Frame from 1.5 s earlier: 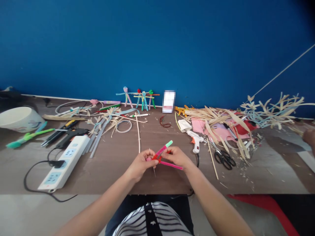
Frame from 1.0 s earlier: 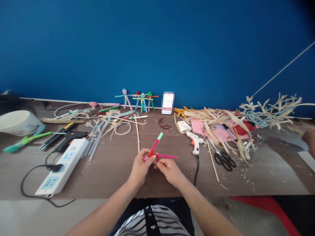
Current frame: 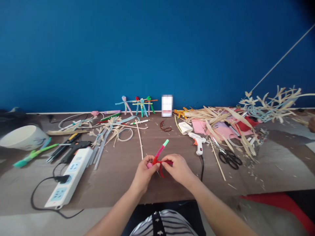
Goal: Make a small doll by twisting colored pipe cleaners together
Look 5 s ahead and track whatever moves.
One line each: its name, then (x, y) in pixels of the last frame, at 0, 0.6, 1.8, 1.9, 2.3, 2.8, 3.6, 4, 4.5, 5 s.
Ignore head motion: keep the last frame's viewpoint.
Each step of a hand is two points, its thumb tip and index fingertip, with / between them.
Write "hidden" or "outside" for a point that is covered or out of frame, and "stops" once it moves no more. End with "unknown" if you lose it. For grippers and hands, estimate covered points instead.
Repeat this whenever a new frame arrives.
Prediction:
pink and red pipe cleaner doll: (156, 161) (157, 162) (156, 138) (156, 139) (155, 139) (159, 141) (161, 143) (164, 143) (160, 142) (160, 143)
left hand: (160, 164)/(157, 161) (160, 164)/(159, 160) (158, 138)/(157, 136) (158, 139)/(157, 136) (155, 138)/(158, 138) (160, 142)/(161, 140) (161, 142)/(165, 143) (164, 144)/(167, 146) (163, 144)/(164, 143) (163, 144)/(163, 145)
right hand: (164, 163)/(161, 164) (164, 162)/(161, 165) (170, 141)/(173, 134) (168, 142)/(167, 138) (163, 144)/(161, 144) (163, 143)/(161, 143) (165, 142)/(164, 146) (165, 142)/(165, 147) (165, 142)/(164, 143) (174, 136)/(169, 137)

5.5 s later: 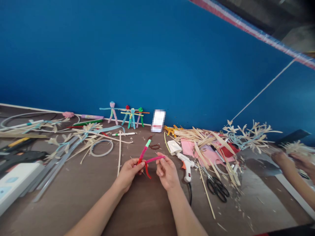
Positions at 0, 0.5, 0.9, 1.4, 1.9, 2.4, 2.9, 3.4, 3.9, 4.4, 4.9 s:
right hand: (162, 158)/(160, 154) (167, 156)/(164, 155) (165, 157)/(163, 155) (166, 157)/(163, 156) (165, 158)/(163, 158) (164, 161)/(163, 160) (164, 162)/(163, 162) (165, 158)/(163, 157) (165, 156)/(164, 159) (164, 157)/(163, 155) (164, 156)/(162, 154)

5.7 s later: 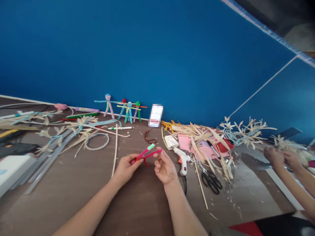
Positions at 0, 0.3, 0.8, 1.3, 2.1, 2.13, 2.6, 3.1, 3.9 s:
pink and red pipe cleaner doll: (141, 157) (141, 157) (141, 157) (140, 157) (138, 154) (138, 154) (137, 155) (138, 157) (143, 164)
left hand: (143, 160)/(144, 158) (143, 161)/(144, 159) (144, 161)/(145, 159) (142, 158)/(143, 157) (140, 155)/(139, 152) (140, 156)/(139, 153) (140, 156)/(136, 156) (142, 159)/(138, 160) (146, 168)/(144, 167)
right hand: (161, 152)/(158, 149) (161, 154)/(158, 151) (159, 151)/(157, 150) (157, 153)/(155, 149) (159, 152)/(157, 150) (159, 152)/(157, 149) (144, 168)/(141, 163) (145, 166)/(141, 160) (148, 163)/(147, 165)

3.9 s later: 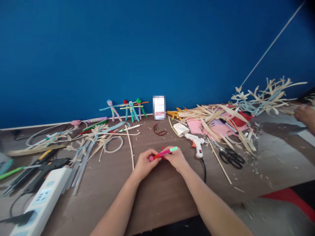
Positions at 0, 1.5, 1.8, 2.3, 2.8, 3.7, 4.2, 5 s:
left hand: (161, 159)/(159, 158) (156, 153)/(151, 154) (155, 152)/(152, 152) (157, 154)/(151, 155) (158, 157)/(158, 157) (156, 153)/(151, 154) stops
right hand: (162, 154)/(162, 155) (160, 152)/(160, 159) (160, 152)/(158, 159) (159, 157)/(158, 153) (161, 153)/(166, 155) (160, 154)/(157, 151) (159, 152)/(160, 157) (158, 155)/(160, 154)

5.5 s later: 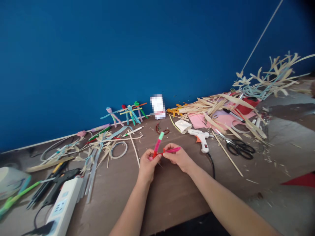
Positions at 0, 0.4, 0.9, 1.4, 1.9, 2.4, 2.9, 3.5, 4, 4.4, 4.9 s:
right hand: (164, 154)/(167, 151) (164, 155)/(160, 153) (163, 154)/(163, 155) (163, 157)/(159, 156) (162, 159)/(160, 156) (163, 154)/(167, 155) (163, 153)/(163, 150) (166, 152)/(170, 155) (164, 154)/(162, 151) (163, 153)/(165, 156) (164, 155)/(161, 152)

